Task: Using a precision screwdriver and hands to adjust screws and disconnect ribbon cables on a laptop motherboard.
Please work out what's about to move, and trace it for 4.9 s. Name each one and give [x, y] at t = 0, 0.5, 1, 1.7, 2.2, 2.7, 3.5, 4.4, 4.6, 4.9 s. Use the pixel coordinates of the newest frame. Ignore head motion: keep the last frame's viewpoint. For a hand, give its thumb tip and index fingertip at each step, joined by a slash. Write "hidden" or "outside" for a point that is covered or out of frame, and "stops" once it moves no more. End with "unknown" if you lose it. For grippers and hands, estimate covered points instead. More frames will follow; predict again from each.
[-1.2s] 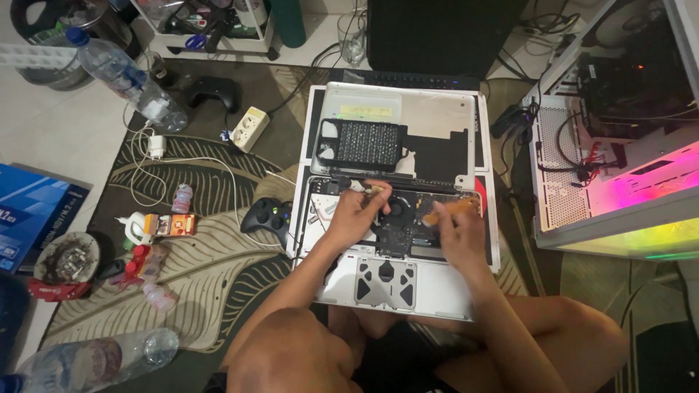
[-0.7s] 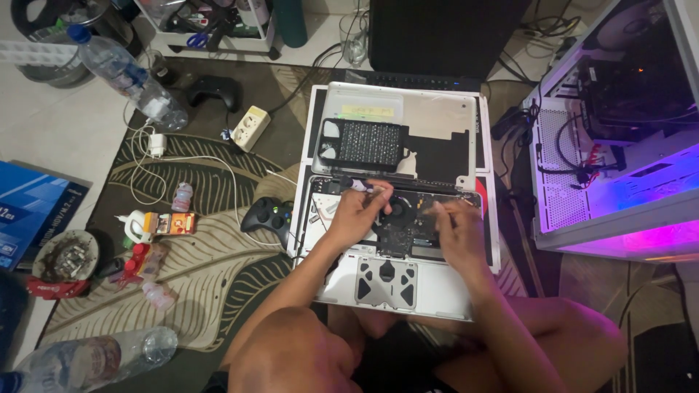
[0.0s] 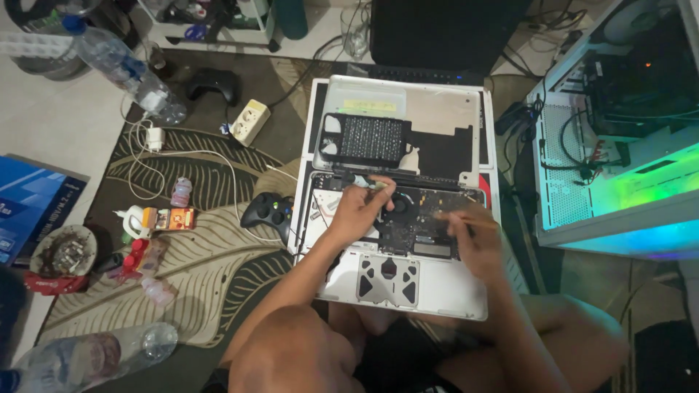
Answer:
small brush with orange wooden handle: [463, 219] [459, 228] [472, 236] [481, 232] [485, 231] [493, 225] [491, 205] [481, 186] [461, 184] [449, 192]
right hand: [449, 215]/[443, 223] [446, 224]/[442, 236] [465, 224]/[465, 238] [484, 220]/[477, 230] [476, 216]/[473, 219] [476, 212]/[472, 219] [486, 189]/[479, 196] [465, 178]/[462, 195] [447, 179]/[443, 193] [434, 187]/[432, 195]

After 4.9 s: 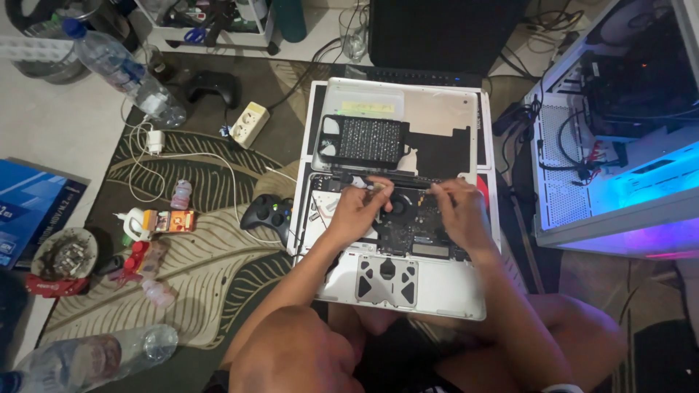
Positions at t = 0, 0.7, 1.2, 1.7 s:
right hand: [433, 187]/[431, 195] [430, 190]/[427, 201] [435, 190]/[431, 207] [430, 198]/[431, 215]

